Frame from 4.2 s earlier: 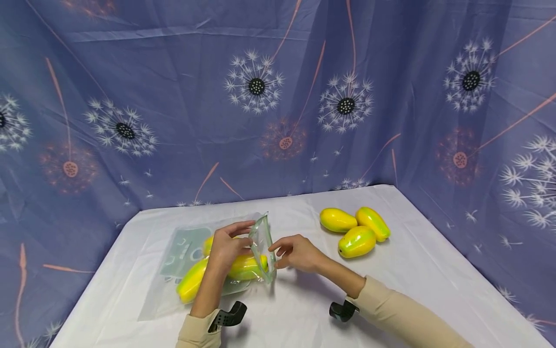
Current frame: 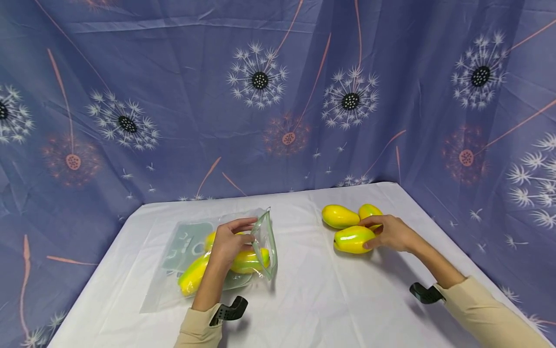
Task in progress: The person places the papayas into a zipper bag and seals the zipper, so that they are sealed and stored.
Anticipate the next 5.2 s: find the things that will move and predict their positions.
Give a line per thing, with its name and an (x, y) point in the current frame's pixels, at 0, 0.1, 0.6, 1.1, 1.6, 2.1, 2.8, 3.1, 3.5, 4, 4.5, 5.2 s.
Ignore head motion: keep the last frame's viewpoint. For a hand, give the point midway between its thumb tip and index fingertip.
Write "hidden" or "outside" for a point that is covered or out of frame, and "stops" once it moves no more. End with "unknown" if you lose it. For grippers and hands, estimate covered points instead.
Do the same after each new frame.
yellow papaya: (354, 240) (355, 240) (346, 235) (332, 234) (313, 234) (298, 239) (291, 249) (291, 251) (289, 251) (283, 252) (279, 254) (269, 258)
right hand: (362, 237) (362, 237) (355, 232) (340, 231) (320, 231) (304, 237) (297, 246) (296, 248) (293, 249) (288, 250) (286, 252) (280, 254)

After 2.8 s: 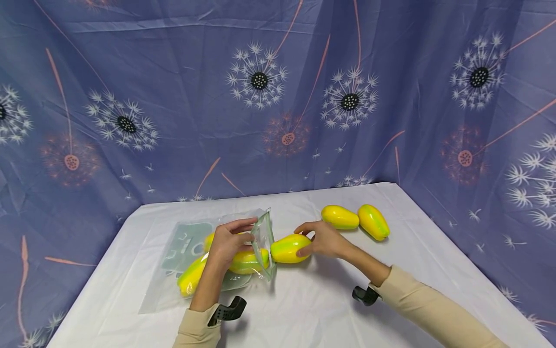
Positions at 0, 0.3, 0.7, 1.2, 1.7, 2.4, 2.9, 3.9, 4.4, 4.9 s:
yellow papaya: (291, 249) (290, 251) (289, 252) (282, 253) (279, 255) (269, 258) (265, 261) (256, 266) (252, 268) (250, 268)
right hand: (296, 246) (295, 249) (293, 249) (287, 251) (286, 252) (279, 255) (276, 256) (272, 261) (270, 264) (268, 266)

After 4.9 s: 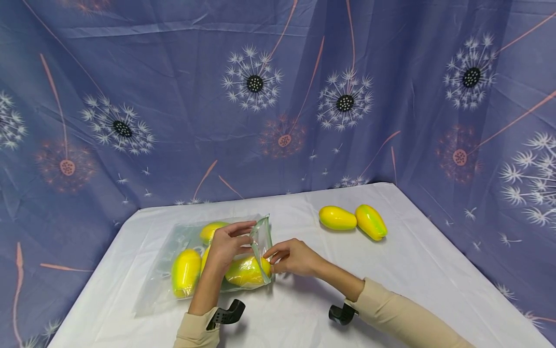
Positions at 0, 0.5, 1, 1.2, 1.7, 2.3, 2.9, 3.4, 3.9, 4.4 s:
right hand: (266, 268) (277, 258) (302, 239) (310, 235) (333, 227) (357, 216) (373, 211) (378, 212) (377, 216) (377, 220)

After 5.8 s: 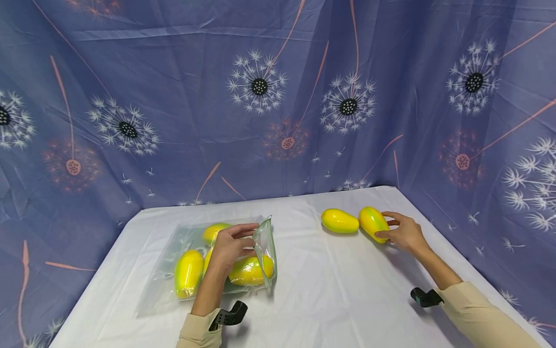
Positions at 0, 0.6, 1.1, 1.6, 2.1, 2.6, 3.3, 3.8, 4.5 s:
yellow papaya: (374, 224) (373, 217) (361, 212) (347, 215) (342, 214) (338, 215) (316, 229) (301, 249) (296, 261)
right hand: (382, 226) (380, 216) (368, 213) (354, 214) (349, 214) (344, 215) (321, 229) (308, 248) (302, 260)

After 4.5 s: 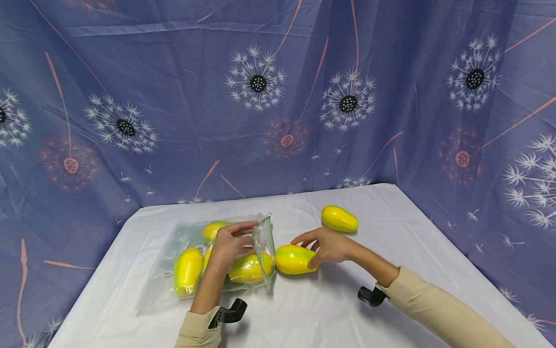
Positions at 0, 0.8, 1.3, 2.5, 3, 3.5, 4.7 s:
yellow papaya: (295, 259) (287, 259) (286, 253) (276, 261) (270, 264) (270, 264) (263, 265)
right hand: (302, 258) (292, 256) (290, 251) (279, 260) (276, 262) stops

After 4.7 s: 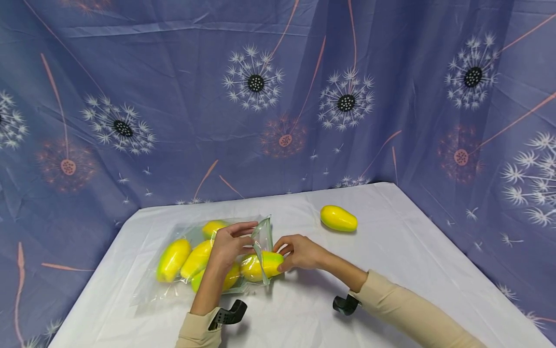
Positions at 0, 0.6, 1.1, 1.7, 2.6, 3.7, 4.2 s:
right hand: (275, 265) (276, 266) (272, 268) (269, 270) (299, 238) (341, 207) (351, 209)

